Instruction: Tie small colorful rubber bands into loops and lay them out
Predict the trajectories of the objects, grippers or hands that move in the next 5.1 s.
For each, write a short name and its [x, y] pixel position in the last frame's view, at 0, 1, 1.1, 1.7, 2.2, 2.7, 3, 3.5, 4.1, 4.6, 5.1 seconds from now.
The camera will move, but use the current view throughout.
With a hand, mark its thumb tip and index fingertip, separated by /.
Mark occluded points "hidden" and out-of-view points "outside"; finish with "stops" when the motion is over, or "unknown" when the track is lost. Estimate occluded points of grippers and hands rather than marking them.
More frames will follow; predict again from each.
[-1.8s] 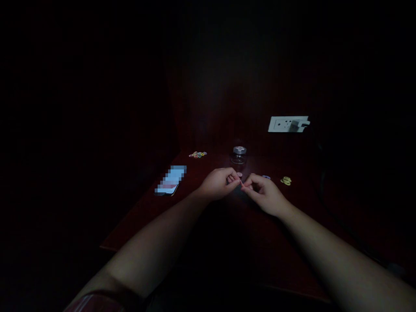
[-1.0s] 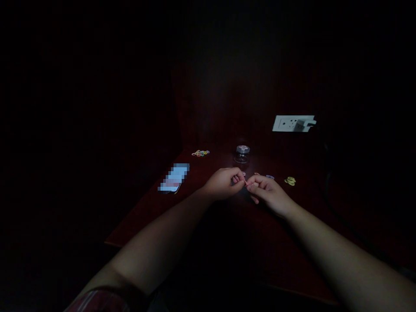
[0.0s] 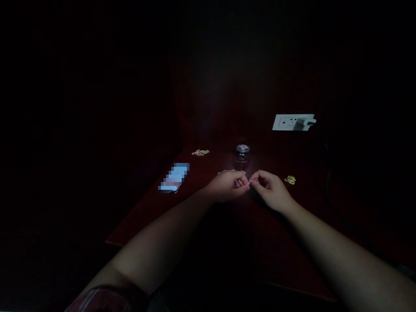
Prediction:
right hand: [249, 180]/[250, 184] [251, 187]/[255, 191] [251, 188]/[255, 191] [251, 181]/[253, 184] [247, 190]/[250, 192] [249, 185]/[250, 188] [249, 185]/[249, 189] [248, 184]/[248, 187] [248, 183]/[248, 185] [249, 183]/[249, 186] [248, 185]/[251, 188]

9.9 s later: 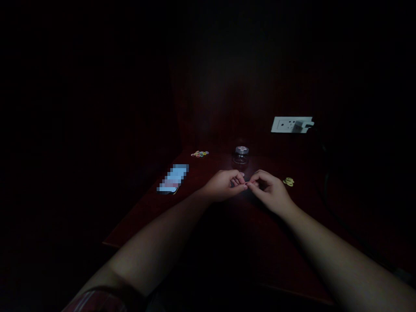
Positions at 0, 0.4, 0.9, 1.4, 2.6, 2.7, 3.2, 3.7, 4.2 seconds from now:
left hand: [248, 188]/[244, 186] [247, 188]/[243, 186] [248, 189]/[244, 187] [248, 189]/[244, 187] [245, 187]/[242, 186] [244, 186]/[241, 186] [245, 185]/[241, 185] [245, 185]/[243, 186] [241, 178]/[241, 179]

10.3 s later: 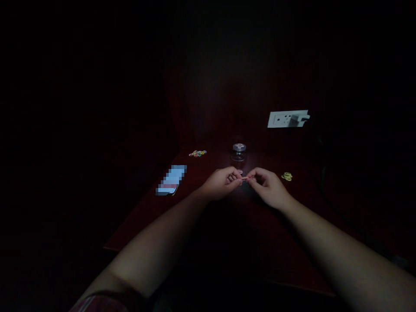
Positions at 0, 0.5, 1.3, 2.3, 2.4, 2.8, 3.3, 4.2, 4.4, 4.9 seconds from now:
right hand: [247, 178]/[247, 181] [246, 177]/[248, 182] [246, 181]/[246, 182] [246, 181]/[247, 183] [246, 181]/[248, 183] [248, 181]/[249, 184] [248, 183]/[250, 185] [247, 179]/[248, 180] [244, 181]/[244, 182] [240, 188]/[242, 190]

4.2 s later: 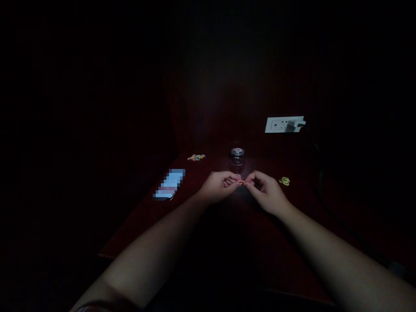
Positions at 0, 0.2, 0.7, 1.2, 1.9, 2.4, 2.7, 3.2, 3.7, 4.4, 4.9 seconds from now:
small orange rubber band: [242, 182] [242, 183] [237, 184] [241, 191] [247, 177] [244, 181] [246, 177] [243, 184] [242, 185] [244, 185] [246, 186]
left hand: [243, 184]/[242, 182] [242, 185]/[241, 182] [236, 181]/[235, 181] [241, 194]/[240, 193] [240, 183]/[238, 183] [240, 185]/[240, 184] [239, 182]/[238, 182] [243, 189]/[242, 189] [240, 185]/[239, 185] [243, 189]/[243, 191] [243, 189]/[244, 187]
right hand: [245, 183]/[246, 185] [242, 185]/[243, 187] [238, 193]/[241, 195] [241, 197]/[249, 198] [252, 178]/[256, 178] [248, 179]/[254, 184] [252, 177]/[255, 178] [243, 184]/[243, 186] [242, 186]/[247, 190] stops

